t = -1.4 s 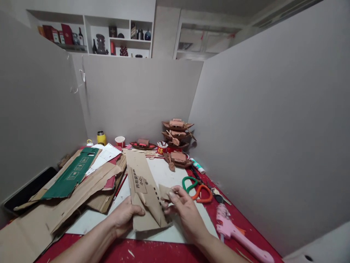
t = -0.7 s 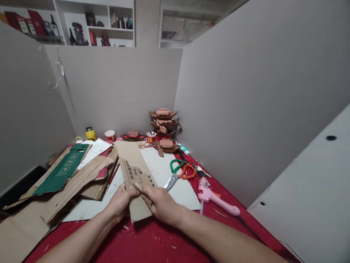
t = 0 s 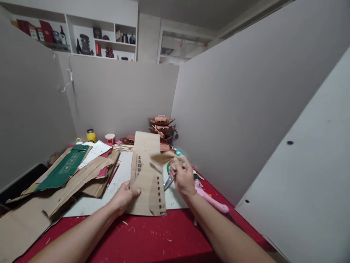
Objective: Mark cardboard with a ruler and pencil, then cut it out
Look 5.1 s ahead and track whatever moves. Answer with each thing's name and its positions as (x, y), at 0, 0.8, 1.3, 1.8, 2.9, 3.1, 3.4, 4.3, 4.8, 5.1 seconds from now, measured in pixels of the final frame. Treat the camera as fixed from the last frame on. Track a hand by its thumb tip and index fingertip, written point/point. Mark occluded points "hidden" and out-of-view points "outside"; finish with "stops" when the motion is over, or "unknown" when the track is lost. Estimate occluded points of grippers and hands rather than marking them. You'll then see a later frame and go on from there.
long brown cardboard strip: (147, 173) (132, 159) (133, 161) (133, 163) (141, 164) (146, 167) (140, 164) (142, 162) (140, 174) (132, 178)
strips of brown packing tape: (165, 158) (150, 186) (150, 181) (150, 184) (178, 191) (177, 194) (177, 185) hidden hidden hidden
left hand: (143, 190)/(142, 184) (134, 176)/(130, 167) (138, 179)/(133, 172) (137, 179)/(133, 172) (139, 181)/(136, 175) (142, 185)/(140, 179) (138, 180)/(136, 175) (138, 182)/(139, 179) (135, 177)/(137, 170) (131, 170)/(131, 167)
right hand: (176, 157)/(178, 158) (146, 193)/(151, 191) (151, 188)/(157, 194) (148, 187)/(149, 185) (169, 169)/(172, 166) (163, 168)/(163, 166) (177, 157)/(173, 162) (162, 162)/(164, 156) (147, 167)/(146, 167) (144, 159)/(147, 158)

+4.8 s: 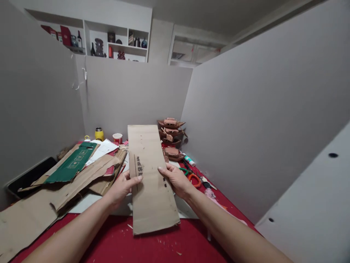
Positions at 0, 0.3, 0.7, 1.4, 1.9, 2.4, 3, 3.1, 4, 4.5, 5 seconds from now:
long brown cardboard strip: (149, 175) (141, 179) (142, 185) (149, 177) (157, 185) (157, 184) (156, 185) (157, 186) (159, 187) (164, 182) (163, 183)
left hand: (144, 178)/(145, 171) (140, 170)/(139, 167) (143, 174)/(142, 163) (142, 168)/(137, 157) (141, 168)/(138, 169) (141, 166)/(138, 170) (141, 168)/(138, 173) (140, 168)/(137, 172) (143, 184)/(139, 175) (148, 190)/(148, 187) (140, 195)/(140, 197)
right hand: (158, 168)/(155, 168) (154, 160)/(157, 159) (122, 163)/(130, 163) (167, 148)/(171, 140) (164, 178)/(157, 177) (164, 179)/(156, 179) (163, 181)/(155, 182) (163, 181)/(155, 182) (165, 179)/(160, 181) (170, 171)/(167, 171) (168, 175)/(165, 175)

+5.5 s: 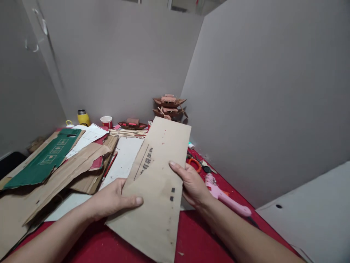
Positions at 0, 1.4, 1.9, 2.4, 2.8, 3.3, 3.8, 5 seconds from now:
long brown cardboard strip: (159, 178) (143, 176) (149, 184) (148, 189) (148, 192) (147, 195) (147, 195) (148, 182)
left hand: (145, 200)/(149, 191) (122, 163)/(124, 166) (129, 169)/(129, 179) (127, 170)/(119, 179) (127, 183)/(126, 178) (128, 187)/(124, 183) (129, 190)/(126, 185) (137, 195)/(141, 192)
right hand: (169, 163)/(164, 161) (159, 174)/(153, 178) (161, 176)/(157, 181) (159, 183)/(151, 182) (159, 190)/(157, 193) (160, 194)/(157, 196) (159, 194)/(159, 197) (159, 172)/(154, 169)

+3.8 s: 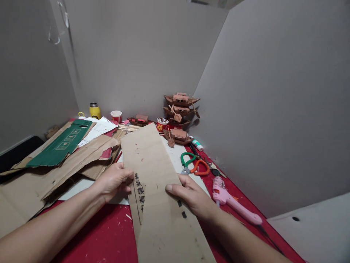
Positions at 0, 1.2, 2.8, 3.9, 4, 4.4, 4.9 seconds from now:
long brown cardboard strip: (153, 187) (155, 176) (147, 192) (144, 201) (144, 201) (142, 200) (147, 201)
left hand: (136, 180)/(133, 176) (144, 185)/(147, 183) (136, 159)/(149, 169) (139, 163)/(141, 159) (137, 162)/(140, 158) (135, 158)/(135, 149) (139, 164)/(140, 154)
right hand: (166, 187)/(165, 190) (167, 166)/(161, 164) (168, 171)/(159, 168) (158, 182)/(151, 170) (158, 182)/(151, 170) (155, 185)/(148, 174) (159, 175)/(152, 169)

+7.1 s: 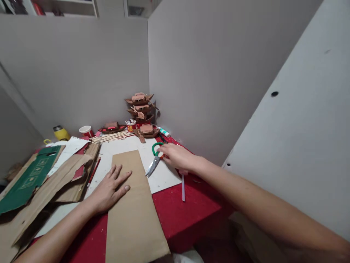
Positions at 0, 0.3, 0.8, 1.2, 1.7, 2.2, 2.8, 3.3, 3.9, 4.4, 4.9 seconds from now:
scissors with green and orange handles: (157, 157) (156, 160) (151, 156) (146, 149) (145, 149) (149, 148) stops
pink hot glue gun: (183, 172) (183, 172) (183, 172) (183, 172) (183, 172) (186, 166) (189, 163) (172, 149) (157, 137) (157, 136) (161, 133)
right hand: (164, 158)/(158, 156) (159, 162)/(154, 162) (152, 155)/(152, 153) (147, 151)/(148, 148) (144, 150)/(147, 148) (192, 169)/(193, 169) (191, 165)/(185, 159) (174, 155)/(174, 157) (159, 139)/(157, 144) (161, 139)/(161, 145) (165, 137)/(168, 140)

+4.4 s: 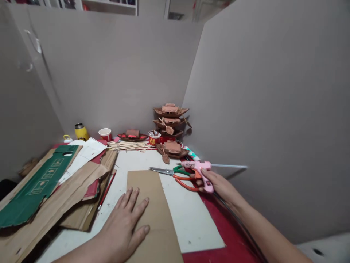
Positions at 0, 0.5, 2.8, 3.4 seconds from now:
pink hot glue gun: (201, 171) (216, 175) hidden (194, 164)
right hand: (197, 169)/(195, 176) (211, 174)/(211, 176) unknown

